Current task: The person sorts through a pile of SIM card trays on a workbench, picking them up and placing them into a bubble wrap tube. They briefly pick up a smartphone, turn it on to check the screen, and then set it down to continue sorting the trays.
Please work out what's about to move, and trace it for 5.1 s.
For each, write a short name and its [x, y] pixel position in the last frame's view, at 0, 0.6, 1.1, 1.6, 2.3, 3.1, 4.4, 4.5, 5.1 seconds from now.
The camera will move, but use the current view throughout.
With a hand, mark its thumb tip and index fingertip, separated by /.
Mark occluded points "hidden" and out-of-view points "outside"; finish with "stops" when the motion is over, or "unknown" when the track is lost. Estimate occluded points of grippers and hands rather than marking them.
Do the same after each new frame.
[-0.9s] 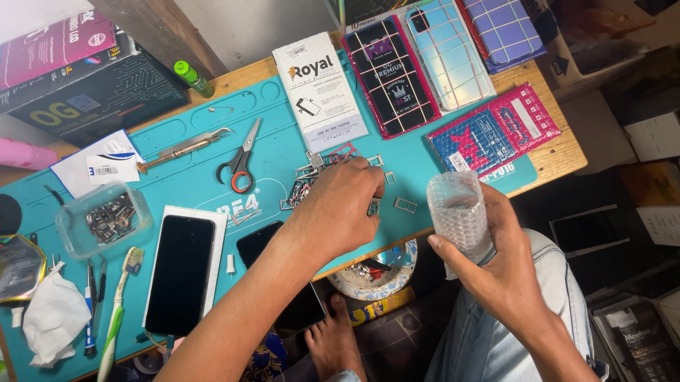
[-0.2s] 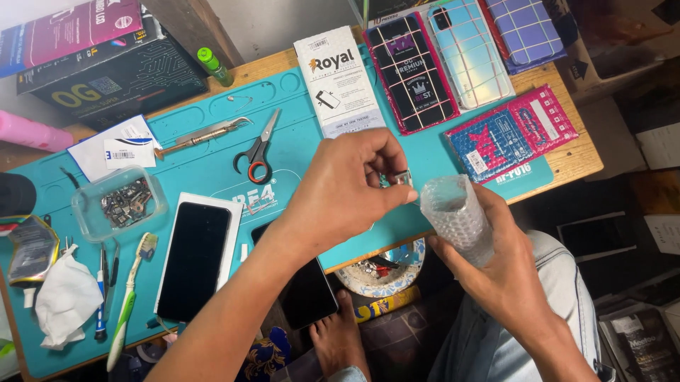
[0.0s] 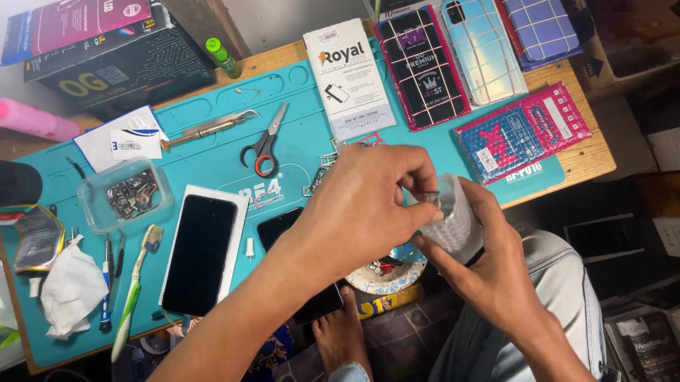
bubble wrap tube: [453, 218] [477, 211] [469, 206] [469, 203] [468, 203] [438, 244] [480, 207] [477, 208] [460, 210]
long grey SIM card tray: hidden hidden [347, 215] [345, 237] [335, 234] [412, 235] hidden hidden hidden
left hand: [440, 213]/[425, 207] [354, 226]/[350, 211] [345, 220]/[355, 211] [337, 235]/[343, 235] [332, 239]/[329, 224] [411, 240]/[410, 216] [350, 186]/[349, 185] [352, 183]/[349, 191] [379, 173]/[391, 170]
right hand: [421, 244]/[455, 181] [450, 230]/[484, 178] [445, 224]/[480, 173] [447, 218]/[470, 170] [445, 220]/[471, 172] [419, 267]/[432, 205] [450, 236]/[484, 179] [449, 238]/[483, 179] [429, 241]/[452, 184]

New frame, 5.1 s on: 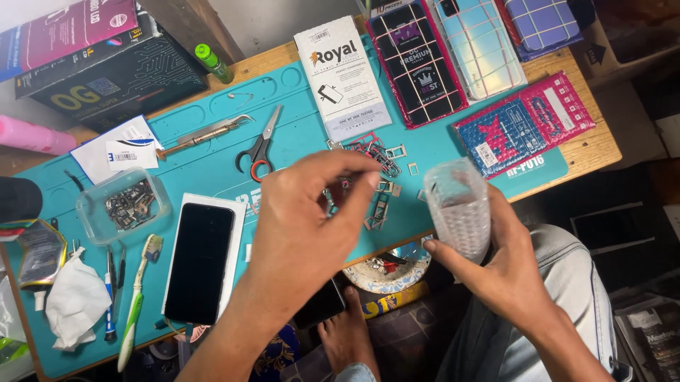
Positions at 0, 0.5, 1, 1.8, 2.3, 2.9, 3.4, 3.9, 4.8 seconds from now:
bubble wrap tube: [459, 209] [478, 204] [452, 212] [473, 204] [469, 207] [451, 214] [477, 201] [481, 202] [475, 210]
left hand: [372, 176]/[385, 172] [352, 208]/[346, 172] [382, 183]/[381, 184] [377, 200]/[369, 202] [385, 206]/[385, 169] [409, 189]/[416, 189] [378, 235]/[368, 203] [356, 231]/[369, 221] [367, 208]/[368, 201]
right hand: [428, 242]/[450, 182] [445, 235]/[475, 176] [436, 239]/[461, 174] [445, 234]/[478, 174] [444, 237]/[478, 173] [427, 244]/[453, 183] [450, 229]/[485, 175] [453, 230]/[489, 172] [455, 235]/[485, 173]

